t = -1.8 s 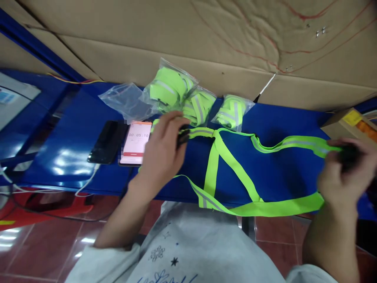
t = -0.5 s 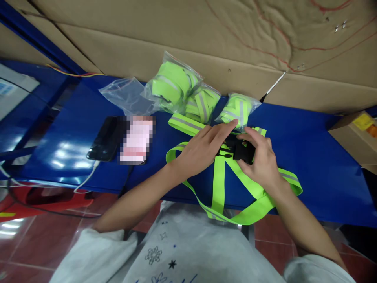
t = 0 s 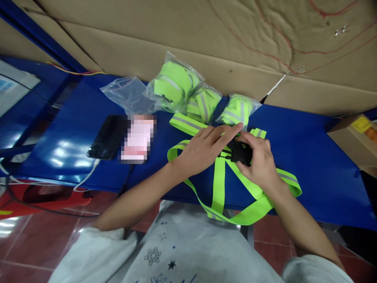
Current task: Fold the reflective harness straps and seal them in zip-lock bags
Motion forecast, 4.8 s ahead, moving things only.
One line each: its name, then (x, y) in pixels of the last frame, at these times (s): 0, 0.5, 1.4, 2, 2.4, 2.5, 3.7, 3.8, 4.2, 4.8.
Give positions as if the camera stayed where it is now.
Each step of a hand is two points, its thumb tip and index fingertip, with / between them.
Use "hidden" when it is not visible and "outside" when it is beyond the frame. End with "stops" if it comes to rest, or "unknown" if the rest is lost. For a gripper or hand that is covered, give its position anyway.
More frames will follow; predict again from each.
neon green reflective harness: (227, 173) (228, 174) (241, 187) (227, 173) (229, 161) (228, 161) (222, 170) (221, 170) (223, 163) (222, 158)
left hand: (215, 143)/(241, 127) (220, 152)/(240, 123) (230, 169)/(234, 158) (230, 128)/(240, 134) (239, 168)/(244, 142) (241, 165)/(244, 145) (231, 165)/(244, 153) (221, 156)/(238, 151) (248, 142)/(246, 131) (238, 138)/(243, 135)
right hand: (238, 158)/(240, 134) (230, 161)/(241, 129) (288, 191)/(246, 139) (253, 145)/(241, 142) (248, 138)/(233, 133) (245, 139)/(230, 134) (255, 139)/(247, 117) (250, 142)/(242, 120) (237, 119)/(234, 114) (234, 112)/(236, 109)

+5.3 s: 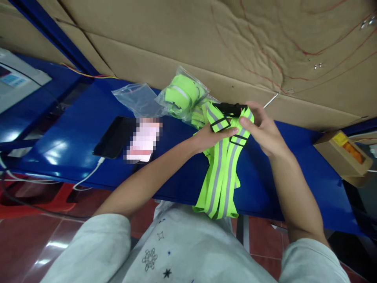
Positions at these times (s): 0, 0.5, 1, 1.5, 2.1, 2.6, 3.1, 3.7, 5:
neon green reflective harness: (225, 157) (226, 160) (223, 160) (221, 161) (228, 166) (227, 161) (228, 162) (227, 159) (226, 141)
left hand: (242, 132)/(241, 122) (195, 144)/(226, 137) (239, 135)/(242, 121) (240, 136)/(237, 122) (227, 115)/(244, 129) (237, 128)/(235, 123) (241, 132)/(247, 134) (233, 120)/(243, 128) (237, 131)/(238, 123)
right hand: (237, 123)/(235, 112) (250, 129)/(245, 122) (233, 123)/(232, 123) (238, 138)/(230, 120) (248, 131)/(234, 121) (237, 132)/(235, 109) (239, 121)/(236, 120) (237, 142)/(230, 116) (236, 133)/(235, 112)

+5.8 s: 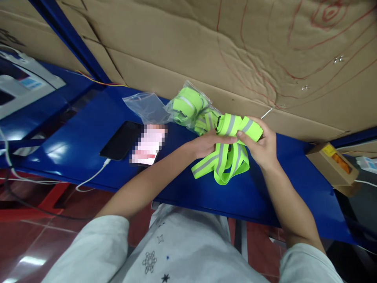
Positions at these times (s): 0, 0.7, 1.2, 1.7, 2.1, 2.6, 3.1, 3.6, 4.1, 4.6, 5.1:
neon green reflective harness: (230, 146) (231, 143) (226, 133) (225, 135) (227, 134) (226, 136) (226, 140) (226, 144) (226, 145) (235, 136) (223, 131)
left hand: (239, 140)/(241, 136) (230, 142)/(240, 139) (226, 138)/(232, 128) (221, 133)/(229, 129) (226, 138)/(231, 129) (224, 135)/(232, 130) (227, 142)/(229, 120) (223, 118)/(228, 119) (219, 116)/(229, 119) (236, 126)/(242, 133) (222, 127)/(225, 121)
right hand: (236, 132)/(242, 119) (242, 138)/(237, 135) (244, 126)/(240, 128) (232, 138)/(237, 144) (244, 142)/(245, 146) (236, 153)/(236, 153) (228, 140)/(229, 127) (227, 137)/(229, 124) (228, 140)/(232, 127) (235, 133)/(243, 122) (225, 146)/(227, 119)

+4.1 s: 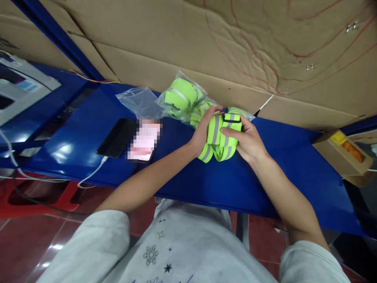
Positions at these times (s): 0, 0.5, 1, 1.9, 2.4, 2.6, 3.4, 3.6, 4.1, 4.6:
neon green reflective harness: (221, 137) (230, 127) (217, 122) (236, 139) (264, 138) (261, 139) (257, 145) (256, 144) (255, 146) (250, 150)
clear zip-lock bag: (140, 103) (140, 103) (140, 103) (140, 103) (140, 103) (141, 103) (202, 154) (204, 161) (207, 153) (204, 152)
left hand: (212, 106)/(223, 110) (229, 116)/(238, 123) (216, 119)/(220, 112) (235, 147)/(249, 126) (160, 98)/(165, 91) (127, 83)/(121, 83) (230, 177)/(237, 165) (229, 187)/(242, 154) (232, 173)/(239, 136) (229, 171)/(238, 137)
right hand: (220, 131)/(226, 117) (229, 123)/(238, 111) (219, 139)/(221, 109) (238, 142)/(231, 129) (260, 138)/(263, 126) (261, 137)/(264, 130) (258, 142)/(257, 136) (256, 140)/(254, 135) (256, 141)/(253, 137) (249, 145)/(247, 141)

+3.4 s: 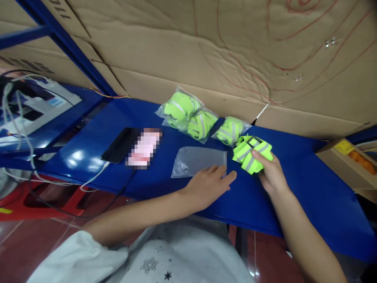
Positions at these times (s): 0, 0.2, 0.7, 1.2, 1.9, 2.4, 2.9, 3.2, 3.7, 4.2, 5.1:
neon green reflective harness: (252, 153) (251, 152) (250, 155) (245, 158) (240, 164) (238, 166) (241, 167) (236, 168) (232, 168) (228, 169) (225, 173)
clear zip-lock bag: (197, 161) (200, 168) (203, 159) (200, 158) (202, 159) (201, 160) (202, 160) (200, 162) (202, 163) (201, 166) (200, 166)
left hand: (224, 185)/(231, 173) (224, 197)/(237, 162) (227, 182)/(233, 144) (224, 179)/(231, 145) (225, 184)/(240, 152) (225, 177)/(235, 145) (228, 177)/(232, 141) (225, 179)/(237, 150) (223, 182)/(239, 154) (223, 181)/(224, 155) (225, 182)/(231, 152)
right hand: (251, 150)/(252, 144) (250, 148)/(250, 143) (250, 149)/(249, 145) (244, 153)/(243, 149) (238, 159)/(237, 152) (234, 161)/(238, 155) (239, 163)/(242, 157) (233, 167)/(234, 155) (232, 161)/(235, 157) (229, 162)/(230, 159) (229, 161)/(229, 162)

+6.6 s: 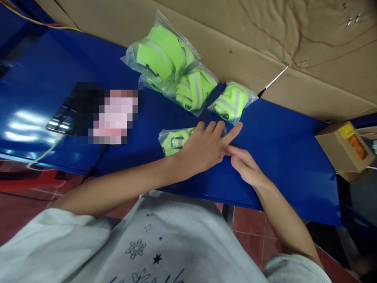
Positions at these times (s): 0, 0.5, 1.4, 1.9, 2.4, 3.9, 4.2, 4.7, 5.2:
neon green reflective harness: (183, 143) (185, 150) (200, 145) (203, 148) (206, 153) (210, 162) (211, 164) (211, 169) (210, 172)
clear zip-lock bag: (192, 145) (194, 148) (204, 138) (206, 141) (209, 147) (213, 157) (213, 158) (214, 164) (213, 168)
left hand: (222, 147)/(240, 125) (213, 159)/(217, 128) (214, 102)/(220, 116) (213, 100)/(220, 115) (221, 107)/(226, 120) (229, 127)/(235, 123) (231, 131)/(236, 125) (231, 141)/(239, 130) (231, 158)/(238, 138)
right hand: (230, 154)/(214, 153) (217, 163)/(214, 159) (238, 137)/(237, 141) (239, 136)/(240, 140) (238, 138)/(240, 142) (234, 142)/(236, 145) (234, 143)/(236, 147) (231, 146)/(235, 148) (231, 144)/(232, 148)

